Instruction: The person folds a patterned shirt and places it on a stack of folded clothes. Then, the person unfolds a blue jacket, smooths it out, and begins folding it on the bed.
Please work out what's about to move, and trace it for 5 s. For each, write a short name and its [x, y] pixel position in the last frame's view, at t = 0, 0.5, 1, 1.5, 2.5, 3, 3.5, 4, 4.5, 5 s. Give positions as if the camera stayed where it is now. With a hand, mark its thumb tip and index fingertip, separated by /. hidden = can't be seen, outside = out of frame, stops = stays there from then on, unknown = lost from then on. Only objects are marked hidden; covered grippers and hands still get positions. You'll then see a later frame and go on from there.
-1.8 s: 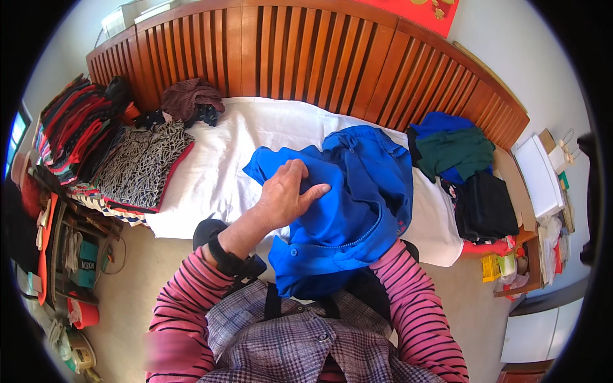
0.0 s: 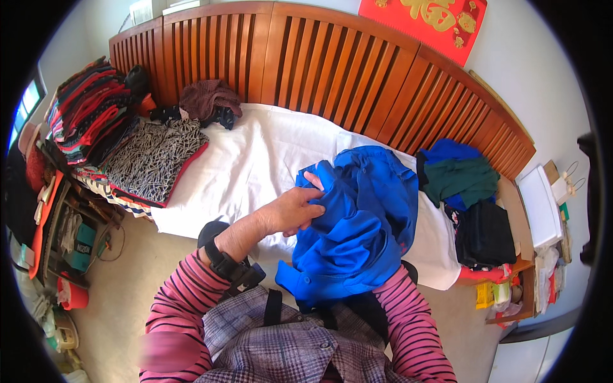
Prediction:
blue jacket with chest logo: [352, 225] [359, 223] [327, 207] [332, 187] [321, 204] [324, 206] [329, 206] [336, 196] [331, 196] [325, 195]
left hand: [322, 208]/[320, 203] [347, 269]/[344, 253] [270, 149]/[274, 152] [239, 159]/[241, 164] [241, 139]/[244, 142] [273, 165]/[272, 150] [305, 200]/[302, 180] [370, 215]/[369, 208] [356, 206]/[360, 198] [351, 212]/[352, 203]

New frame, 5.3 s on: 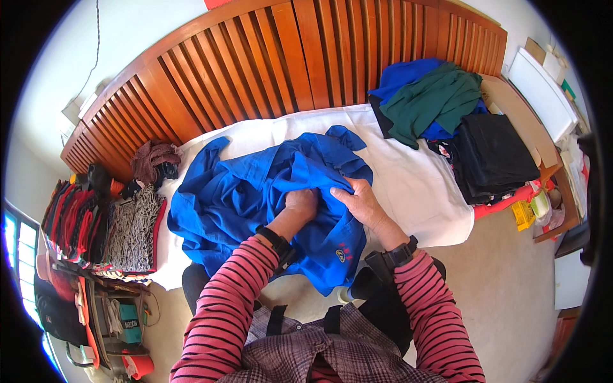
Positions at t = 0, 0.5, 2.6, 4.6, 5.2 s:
blue jacket with chest logo: [273, 203] [275, 210] [260, 201] [265, 197] [280, 198]
left hand: [315, 196]/[312, 185] [301, 186]/[305, 186] [281, 206]/[290, 201] [285, 211]/[286, 205] [293, 193]/[294, 187]
right hand: [330, 190]/[329, 187] [351, 172]/[352, 174] [292, 206]/[300, 200] [288, 221]/[297, 212] [306, 193]/[315, 189]

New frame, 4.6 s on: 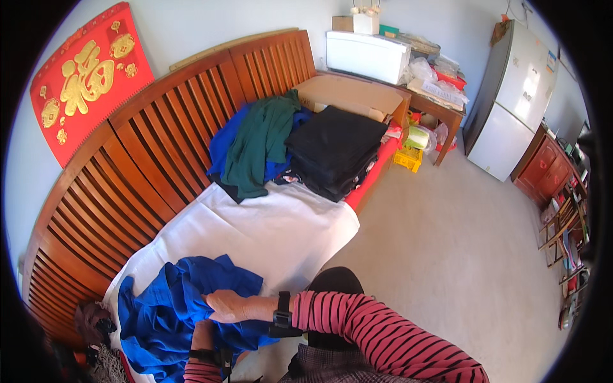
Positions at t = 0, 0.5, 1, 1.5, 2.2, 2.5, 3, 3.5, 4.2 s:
blue jacket with chest logo: [182, 308] [193, 302] [196, 307] [194, 308] [191, 315] [188, 320] [186, 323] [188, 320] [183, 306]
left hand: [206, 309]/[205, 304] [202, 292]/[200, 287] [198, 301]/[195, 295] [197, 303]/[193, 295] [204, 302]/[198, 293] [203, 300]/[196, 289] [209, 293]/[202, 281] [210, 286]/[206, 271] [47, 259]/[54, 262]
right hand: [207, 317]/[209, 306] [203, 289]/[208, 280] [209, 291]/[206, 287] [211, 294]/[209, 286] [212, 303]/[215, 301] [212, 284]/[210, 277] [207, 297]/[218, 289] [216, 282]/[224, 283] [238, 209]/[237, 215]

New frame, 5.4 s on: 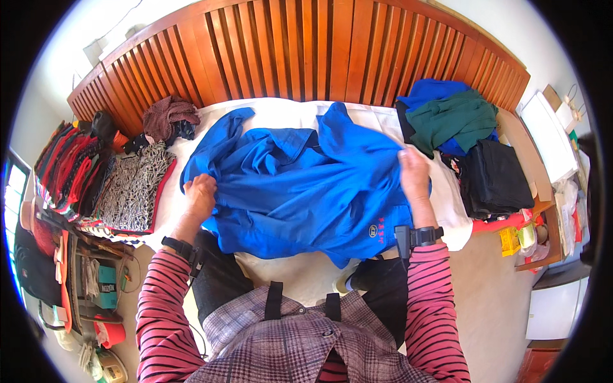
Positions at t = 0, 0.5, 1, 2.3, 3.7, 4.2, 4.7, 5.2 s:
blue jacket with chest logo: [305, 191] [305, 196] [295, 193] [255, 189] [409, 125] [415, 134] [337, 101] [317, 170]
left hand: [212, 190]/[212, 184] [205, 203]/[190, 202] [209, 211]/[203, 202] [218, 209]/[208, 196] [330, 241]/[320, 231] [370, 214]/[365, 219] [159, 48]/[169, 33] [191, 123]/[186, 117]
right hand: [401, 157]/[402, 157] [405, 161]/[408, 148] [393, 159]/[396, 158] [278, 151]/[269, 131] [493, 11]/[485, 5] [522, 37]/[510, 24] [513, 62]/[505, 49] [466, 125]/[460, 125]

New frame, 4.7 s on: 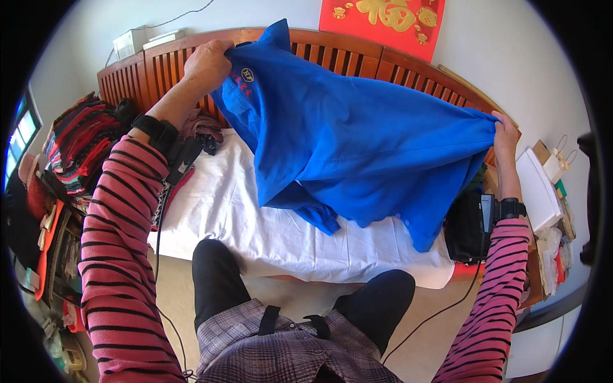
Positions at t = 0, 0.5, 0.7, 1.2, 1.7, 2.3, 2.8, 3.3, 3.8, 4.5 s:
blue jacket with chest logo: [354, 144] [326, 198] [326, 209] [320, 211] [319, 212] [315, 220] [312, 218] stops
left hand: [222, 60]/[232, 50] [225, 135]/[221, 128] [241, 194]/[231, 193] [251, 216]/[247, 209] [223, 209]/[222, 205] [207, 205]/[205, 194] [245, 254]/[252, 222] [248, 250]/[249, 222] [281, 246]/[275, 229] [280, 247]/[275, 228]
right hand: [499, 120]/[493, 110] [453, 174]/[448, 175] [434, 218]/[431, 216] [396, 216]/[401, 204] [419, 208]/[421, 206] [417, 228]/[419, 214] [355, 264]/[354, 241] [328, 249]/[329, 243] [330, 247]/[328, 240] [321, 251]/[327, 238]

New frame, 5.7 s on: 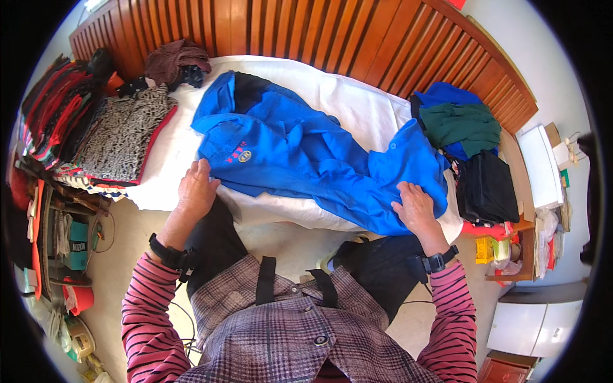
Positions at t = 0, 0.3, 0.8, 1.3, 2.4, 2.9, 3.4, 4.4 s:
blue jacket with chest logo: [321, 158] [317, 159] [312, 157] [315, 158] [323, 157] [325, 157] [339, 91] [318, 83]
left hand: [217, 184]/[207, 169] [208, 177]/[196, 160] [209, 166]/[201, 166] [208, 173]/[207, 168] [206, 151]/[205, 155] [202, 106]/[201, 117] outside [172, 32]/[171, 44]
right hand: [397, 203]/[401, 189] [399, 202]/[402, 190] [404, 197]/[412, 183] [427, 188]/[427, 188] [390, 178]/[395, 157] [389, 186]/[394, 175] [464, 90]/[465, 104] [458, 76]/[462, 90]

